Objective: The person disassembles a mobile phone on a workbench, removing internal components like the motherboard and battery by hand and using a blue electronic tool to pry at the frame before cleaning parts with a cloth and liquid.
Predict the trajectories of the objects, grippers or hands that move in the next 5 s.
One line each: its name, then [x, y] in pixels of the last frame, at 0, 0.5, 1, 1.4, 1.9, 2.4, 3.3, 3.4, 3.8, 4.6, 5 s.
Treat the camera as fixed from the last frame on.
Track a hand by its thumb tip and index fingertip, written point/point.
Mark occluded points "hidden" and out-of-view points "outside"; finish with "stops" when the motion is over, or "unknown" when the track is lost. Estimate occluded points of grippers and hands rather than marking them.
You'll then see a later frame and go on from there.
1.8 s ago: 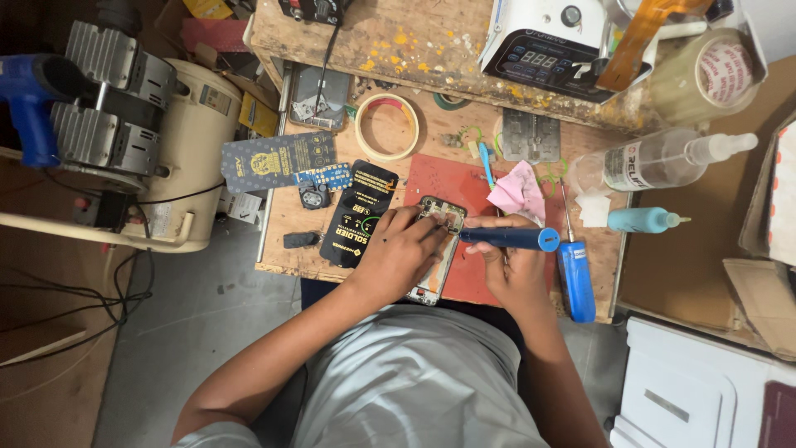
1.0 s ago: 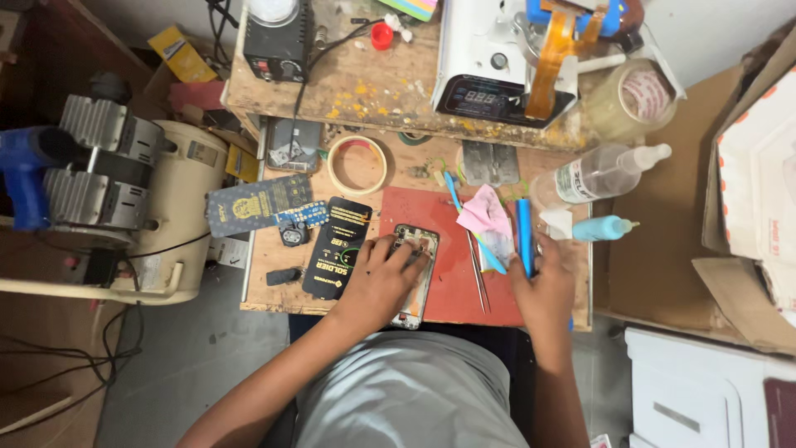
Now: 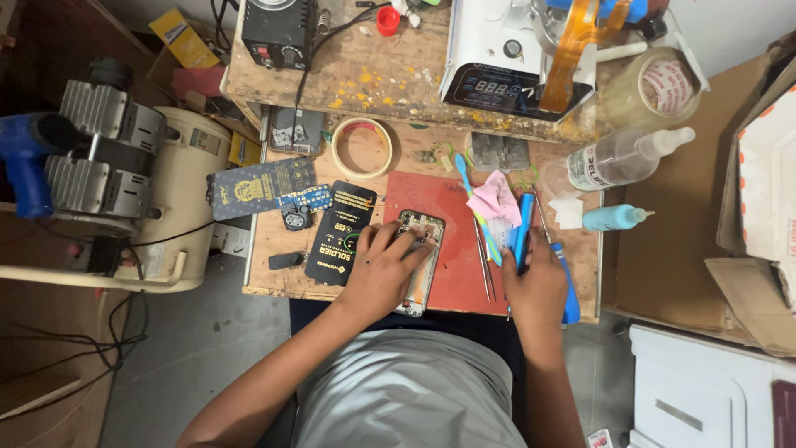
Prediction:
blue pen-shaped electric tool: [522, 231] [522, 222] [511, 263] stops
white phone battery: hidden hidden hidden [507, 227] [518, 258] [408, 291] [361, 246] [357, 244] [359, 247] stops
pink cloth: [494, 200] [494, 200] [494, 200] [499, 190] [471, 201] stops
clear spray bottle: [612, 163] [612, 163] [612, 163] [612, 163] [612, 163] [612, 163] [612, 163] [610, 170] [607, 176] [475, 351] [481, 353]
blue and green toothbrush: [479, 213] [473, 215] [468, 240] stops
left hand: [407, 268]/[430, 245] [387, 259]/[406, 229] [385, 255]/[397, 231] [386, 253]/[395, 227] [385, 246]/[392, 227] [415, 275]/[438, 260] [376, 241]/[380, 236] [372, 235]/[379, 232] [371, 237]/[381, 233] [360, 228]/[381, 233] [361, 228]/[380, 231]
right hand: [505, 254]/[531, 227] [496, 248]/[511, 231] [481, 239]/[509, 223] [516, 234]/[522, 223] [544, 255]/[532, 239] [425, 288]/[420, 282] [594, 182]/[730, 162] [576, 177]/[699, 152] [577, 180]/[684, 162] [459, 350]/[448, 279] [460, 345]/[451, 280]

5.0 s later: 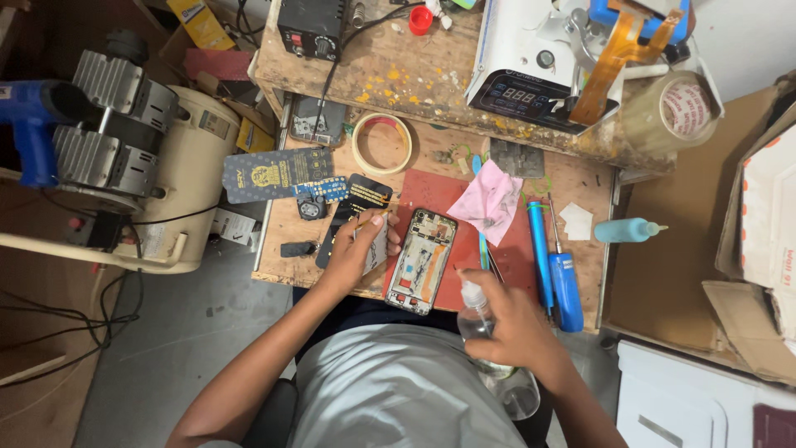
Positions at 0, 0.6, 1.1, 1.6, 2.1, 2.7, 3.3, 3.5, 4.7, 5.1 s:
white phone battery: [374, 243] [375, 243] [375, 243] [375, 238] [374, 238] [384, 235] [368, 229] [385, 243] [399, 218] [394, 217]
pink cloth: [488, 200] [488, 200] [488, 200] [488, 200] [488, 200] [488, 200] [492, 186] [419, 248] [417, 249] [416, 241]
clear spray bottle: [494, 348] [505, 359] [516, 339] [639, 180] [626, 172] stops
left hand: [378, 218]/[396, 223] [378, 218]/[395, 223] [379, 218]/[395, 223] [386, 220]/[394, 221] [388, 223]/[395, 222] [398, 238]/[386, 216] [393, 229]/[383, 214] [401, 252]/[388, 231] [406, 233]/[384, 209] [403, 237]/[382, 197]
right hand: [470, 340]/[465, 276] [484, 351]/[478, 288] [506, 330]/[519, 264] [616, 182]/[725, 159] [600, 177]/[713, 144] [440, 268]/[444, 252] [487, 212]/[494, 209] [423, 294]/[421, 271] [431, 254]/[430, 238] [428, 257]/[426, 246]

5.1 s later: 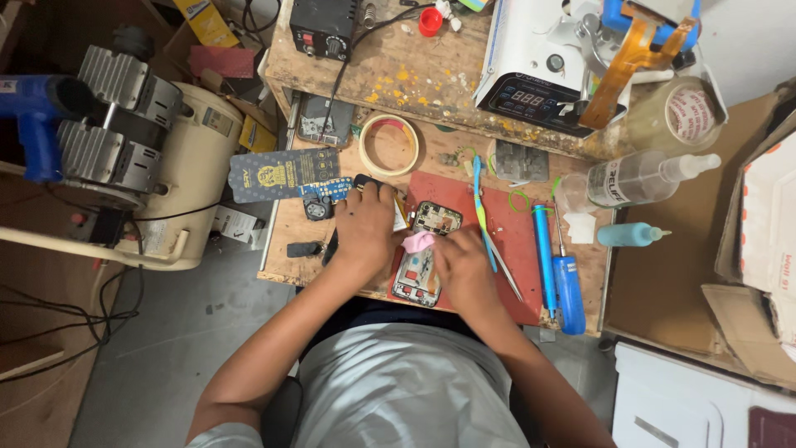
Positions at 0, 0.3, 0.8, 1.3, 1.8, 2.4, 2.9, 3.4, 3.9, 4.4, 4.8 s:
white phone battery: [397, 218] [400, 217] [402, 216] [396, 216] [397, 218] [394, 217] [439, 259] [437, 269] [431, 268] stops
pink cloth: [419, 243] [417, 252] [407, 282] [412, 261] [420, 252] [510, 206] stops
left hand: [406, 238]/[385, 198] [410, 241]/[389, 196] [408, 242]/[390, 195] [406, 239]/[384, 193] [408, 240]/[384, 195] [413, 238]/[381, 200] [443, 286]/[425, 218] [436, 284]/[424, 236] [421, 271]/[416, 236] stops
right hand: [430, 258]/[429, 248] [430, 268]/[430, 254] [429, 292]/[423, 278] [420, 275]/[416, 261] [435, 273]/[428, 255] [520, 223]/[525, 202] [445, 273]/[455, 261] [448, 271]/[461, 249] [454, 265]/[456, 249] [449, 248]/[453, 232] [446, 244]/[448, 234]

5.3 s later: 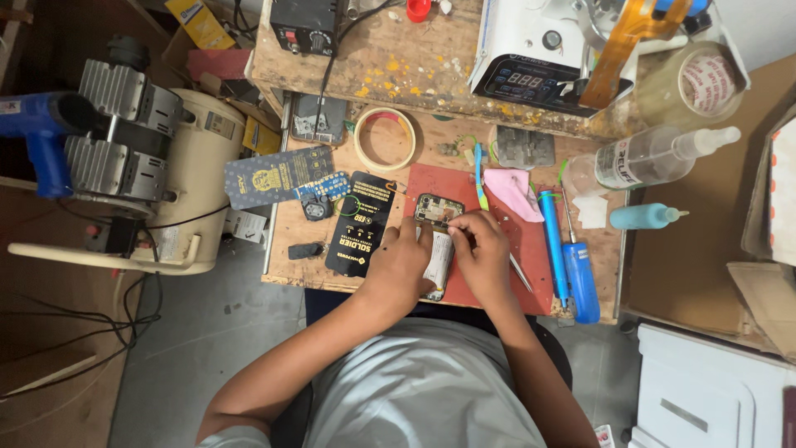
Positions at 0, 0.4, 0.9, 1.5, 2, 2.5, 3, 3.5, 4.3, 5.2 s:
left hand: [426, 290]/[424, 225] [417, 286]/[424, 220] [417, 280]/[425, 221] [422, 258]/[425, 225] [423, 260]/[426, 231] [420, 264]/[427, 237] [424, 261]/[424, 238] [421, 261]/[424, 238] [412, 271]/[418, 237] [420, 264]/[422, 238]
right hand: [452, 229]/[455, 223] [453, 227]/[452, 219] [451, 243]/[448, 225] [438, 260]/[446, 228] [426, 268]/[439, 228] [427, 271]/[435, 236] [434, 275]/[443, 240] [437, 265]/[444, 236] [453, 259]/[450, 234] [441, 266]/[446, 232]

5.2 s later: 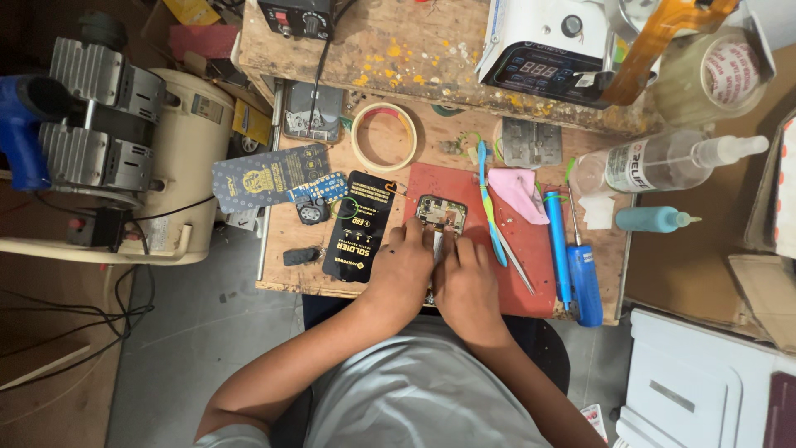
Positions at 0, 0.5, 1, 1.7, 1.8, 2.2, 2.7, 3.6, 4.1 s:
left hand: [420, 262]/[422, 235] [412, 274]/[421, 231] [413, 277]/[422, 230] [421, 261]/[423, 235] [421, 260]/[422, 236] [420, 264]/[425, 236] [421, 261]/[425, 234] [416, 285]/[425, 227] [417, 279]/[426, 230]
right hand: [441, 264]/[447, 229] [453, 256]/[447, 231] [454, 254]/[449, 231] [438, 270]/[443, 237] [437, 267]/[442, 237] [437, 262]/[442, 234] [431, 263]/[438, 234] [452, 257]/[450, 227] [447, 264]/[445, 236]

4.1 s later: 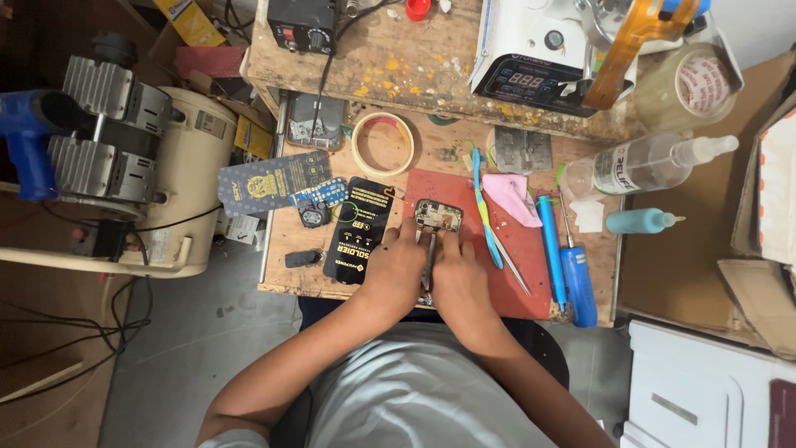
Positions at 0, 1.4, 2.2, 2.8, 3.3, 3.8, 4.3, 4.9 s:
left hand: [415, 283]/[423, 235] [411, 285]/[421, 228] [414, 287]/[423, 227] [413, 284]/[422, 226] [413, 249]/[405, 206] [407, 246]/[407, 210] [421, 243]/[425, 237] [424, 243]/[427, 241]
right hand: [444, 268]/[442, 242] [451, 264]/[443, 232] [447, 256]/[447, 225] [440, 255]/[446, 227] [428, 261]/[440, 226] [444, 261]/[441, 224] [418, 292]/[445, 220] [420, 295]/[444, 229]

